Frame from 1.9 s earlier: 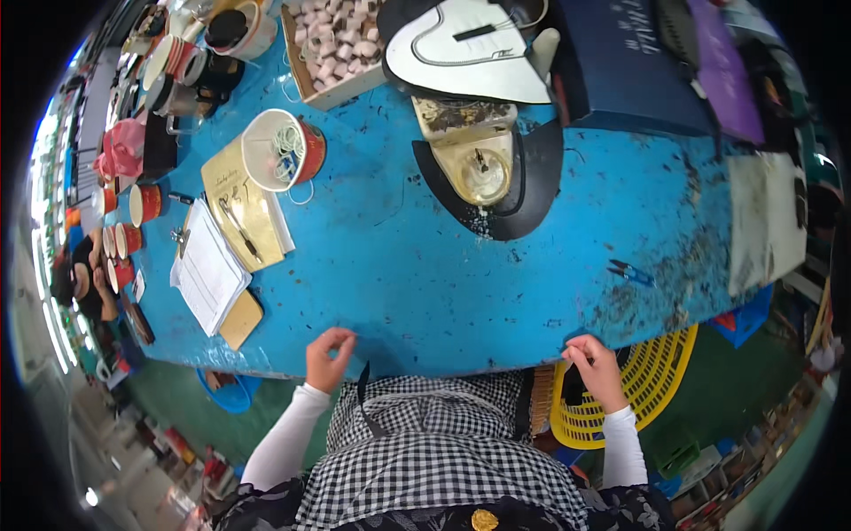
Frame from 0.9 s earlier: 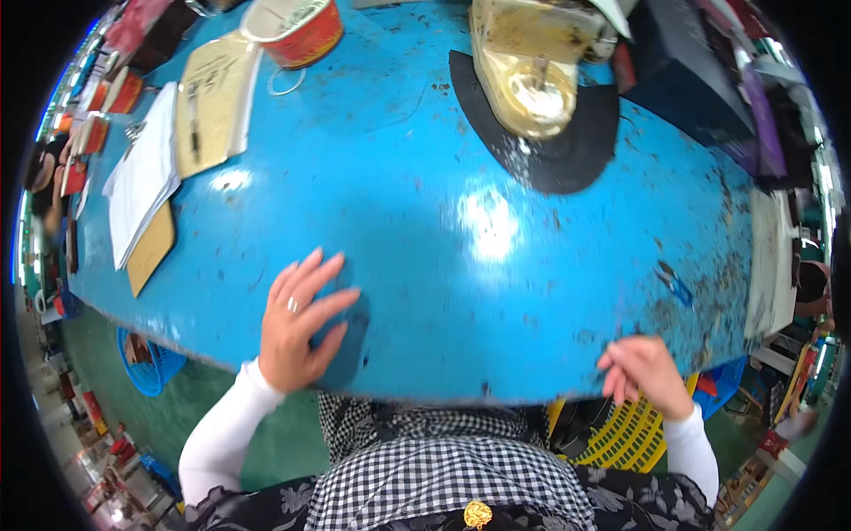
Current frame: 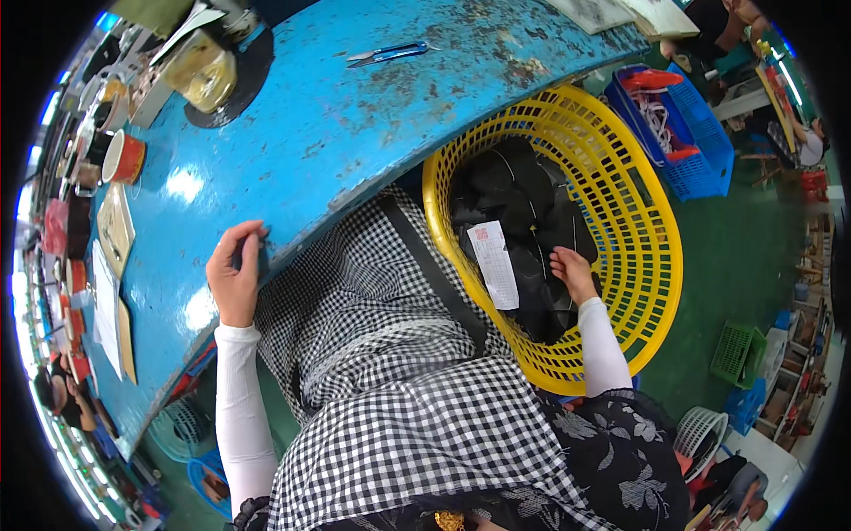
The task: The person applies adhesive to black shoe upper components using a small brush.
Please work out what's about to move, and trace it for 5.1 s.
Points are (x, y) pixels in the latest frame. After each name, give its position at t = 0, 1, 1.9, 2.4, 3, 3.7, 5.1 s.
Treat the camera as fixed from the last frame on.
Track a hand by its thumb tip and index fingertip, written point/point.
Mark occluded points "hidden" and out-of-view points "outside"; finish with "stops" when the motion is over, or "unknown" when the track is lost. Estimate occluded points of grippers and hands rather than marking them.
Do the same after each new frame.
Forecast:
black shoe upper piece: hidden (526, 220) (320, 297) (251, 243) (193, 192) (164, 303) hidden
small metal clip glue brush: (214, 87) (214, 87) (214, 87) (214, 87) (214, 87) hidden (228, 72)
white rubber band: hidden (530, 197) (328, 262) (272, 241) (226, 182) (171, 230) (166, 169)
left hand: (249, 237)/(255, 225) (236, 241)/(238, 229) (247, 291)/(272, 256) (202, 239)/(223, 214) (212, 207)/(177, 154) (172, 329)/(144, 287) (289, 299)/(278, 255)
right hand: (559, 251)/(551, 247) (575, 195)/(558, 162) (309, 239)/(297, 192) (249, 207)/(249, 167) (238, 180)/(220, 164) (160, 209)/(166, 209) (226, 75)/(228, 64)

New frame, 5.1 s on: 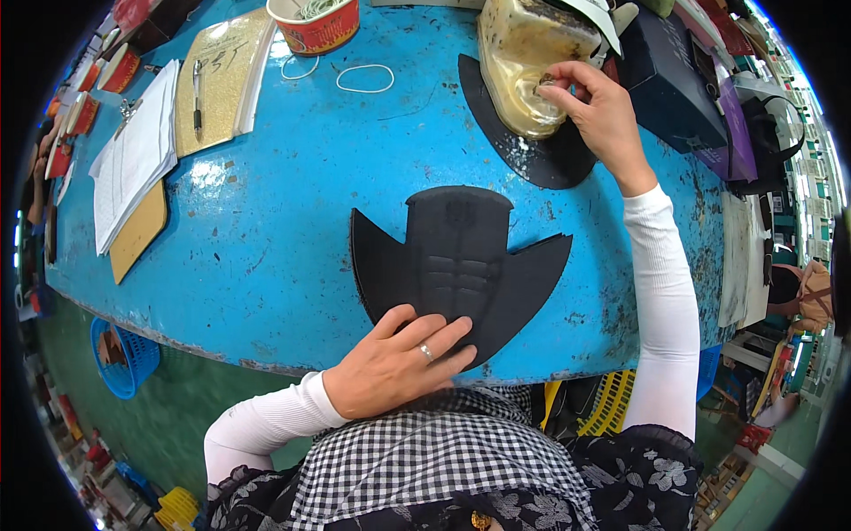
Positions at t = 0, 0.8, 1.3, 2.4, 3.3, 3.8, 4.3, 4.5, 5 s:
black shoe upper piece: (459, 276) (464, 276) (457, 275) (458, 267) (204, 257) (225, 268) stops
small metal clip glue brush: (545, 88) (610, 120) (534, 221) (520, 265) (550, 266) (550, 319) (481, 277) (454, 289) (456, 296)
left hand: (442, 386)/(473, 356) (449, 371)/(477, 347) (457, 373)/(478, 347) (459, 372)/(481, 348) (213, 315)/(211, 295) (426, 379)/(447, 346) (430, 379)/(442, 368) stops
right hand: (543, 89)/(549, 76) (630, 127)/(617, 112) (559, 214)/(535, 211) (523, 263)/(530, 248) (566, 263)/(557, 256) (570, 317)/(559, 312) (488, 279)/(500, 266) (461, 293)/(471, 279) (464, 301)/(471, 293)

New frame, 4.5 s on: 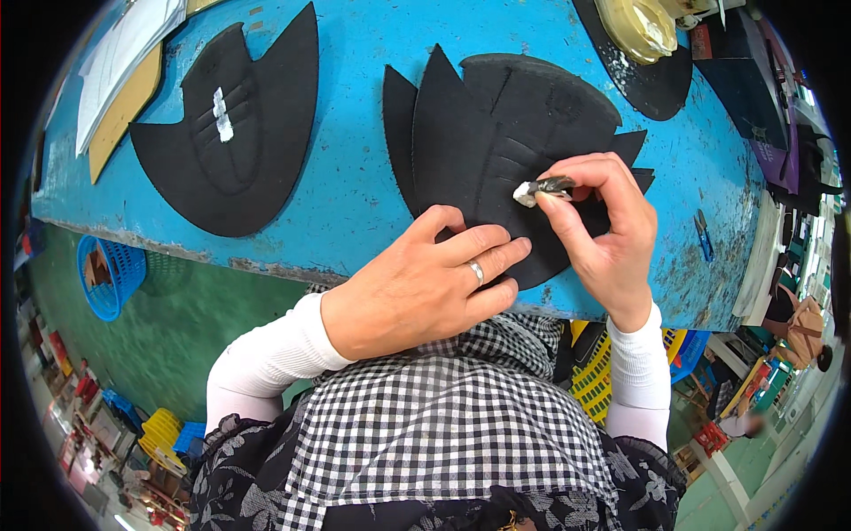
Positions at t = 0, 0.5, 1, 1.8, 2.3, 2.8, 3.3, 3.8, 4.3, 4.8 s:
black shoe upper piece: (521, 170) (521, 170) (486, 219) (520, 226) (398, 259) (236, 110) (236, 110) (236, 110) (236, 110) hidden
black shoe upper piece: hidden hidden (542, 88) (542, 88) (542, 88) (542, 88) (511, 182) (517, 186) (502, 213) (244, 112)
small metal clip glue brush: (543, 190) (543, 199) (714, 198) (557, 194) (706, 193) (602, 189) (559, 193) (554, 161) (715, 178) (598, 186)
left hand: (477, 300)/(494, 288) (484, 300)/(500, 285) (468, 326)/(498, 323) (483, 314)/(507, 302) (418, 388)/(425, 399) (489, 320)/(519, 288) (473, 306)/(499, 289) (473, 306)/(495, 287) (471, 344)/(518, 320) (416, 297)/(446, 268)
right hand: (540, 198)/(559, 183) (542, 209)/(559, 199) (739, 216)/(724, 199) (562, 198)/(577, 188) (725, 211)/(714, 203) (609, 194)/(623, 181) (563, 195)/(577, 180) (552, 170)/(568, 162) (736, 195)/(717, 178) (606, 191)/(619, 178)

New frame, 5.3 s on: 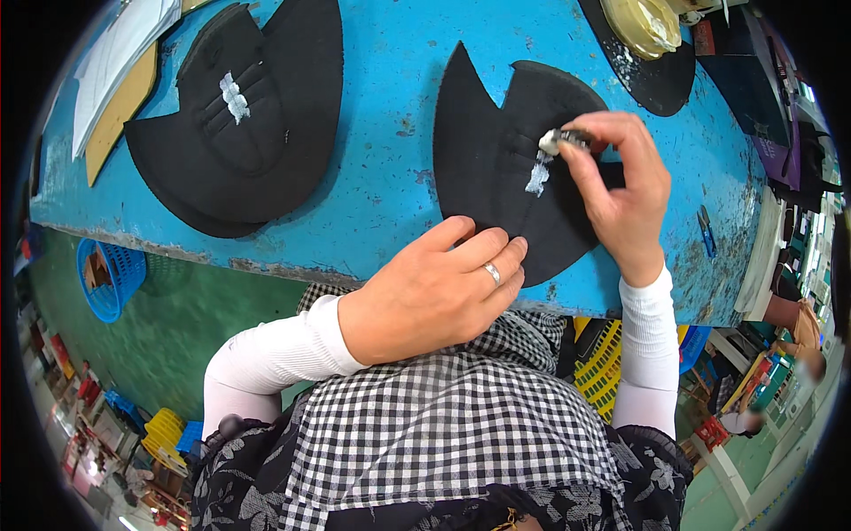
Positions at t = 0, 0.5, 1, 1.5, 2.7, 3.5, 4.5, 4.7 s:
black shoe upper piece: (529, 170) (532, 170) (541, 191) (236, 106) (761, 215) hidden (750, 210) (750, 210)
thick stack of black shoe uppers: hidden hidden hidden hidden hidden (582, 323) (600, 279) (627, 310)
small metal clip glue brush: (564, 141) (582, 135) (683, 72) (658, 74) (615, 92) stops
left hand: (487, 294)/(509, 271) (482, 296)/(505, 273) (481, 304)/(523, 291) (292, 231)/(272, 196) (501, 260)/(529, 229) (481, 237)/(498, 236) (496, 228)/(512, 229) (503, 240)/(518, 241)
right hand: (563, 148)/(582, 137) (581, 139)/(598, 128) (689, 99)/(683, 87) (651, 104)/(651, 85) (727, 218)/(732, 202) (584, 312)/(575, 308) (604, 278)/(599, 271) (622, 330)/(621, 316)

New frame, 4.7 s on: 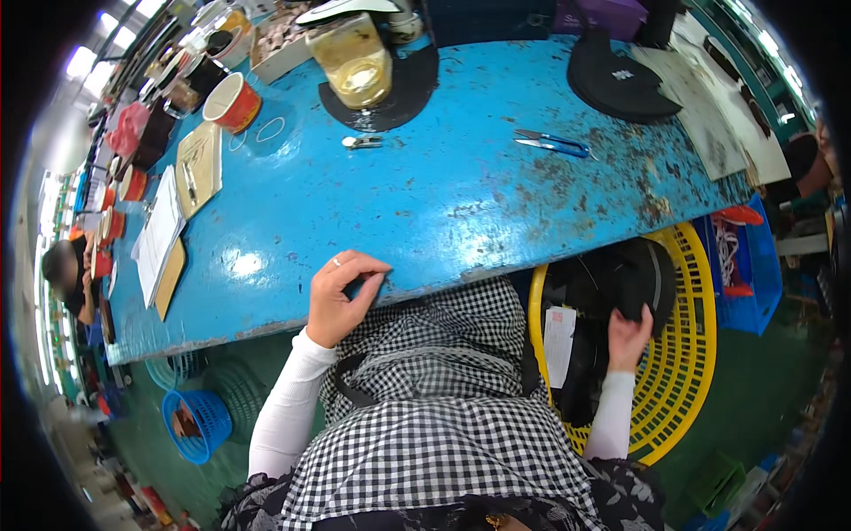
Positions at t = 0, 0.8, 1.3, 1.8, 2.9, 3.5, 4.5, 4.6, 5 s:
thick stack of black shoe uppers: (638, 285) (414, 309) (425, 237) (426, 237) (385, 246) (359, 243) stops
small metal clip glue brush: (362, 142) (362, 142) (362, 142) (362, 142) (362, 142) (368, 142) (229, 220) (211, 226) (209, 226)
white rubber band: (657, 275) (389, 326) (406, 268) (332, 268) (268, 117) stops
left hand: (375, 275)/(381, 269) (348, 295)/(371, 269) (303, 314)/(297, 274) (333, 306)/(316, 296) (276, 121)/(273, 109) (342, 311)/(344, 290) (258, 224)/(274, 218) (227, 225)/(247, 230) (213, 219)/(233, 228)
right hand: (644, 308)/(638, 296) (572, 256)/(568, 225) (452, 262)/(432, 246) (454, 254)/(431, 247) (398, 249)/(401, 231) (400, 153)/(402, 138) (346, 199)/(327, 185) (398, 155)/(374, 141) (408, 162)/(383, 144)

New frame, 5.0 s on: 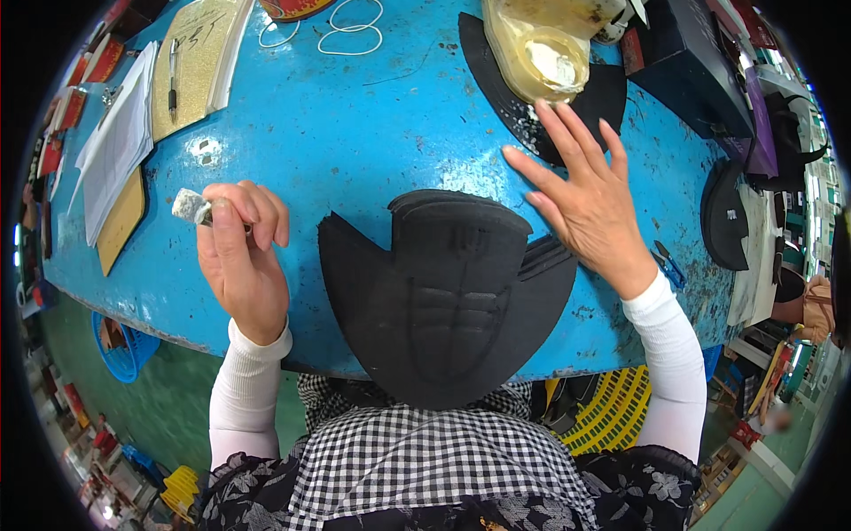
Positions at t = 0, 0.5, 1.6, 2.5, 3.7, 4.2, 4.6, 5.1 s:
small metal clip glue brush: (195, 208) (210, 216) (228, 227) (235, 227) hidden (249, 225) stops
left hand: (207, 201)/(243, 220) (227, 203)/(257, 224) (251, 222)/(275, 232) (260, 221)/(283, 235) unknown
right hand: (529, 196)/(510, 156) (536, 196)/(517, 154) (541, 197)/(530, 173) (516, 180)/(517, 172) (501, 130)/(497, 120) (538, 164)/(529, 150) (558, 208)/(526, 171) (530, 180)/(497, 137)

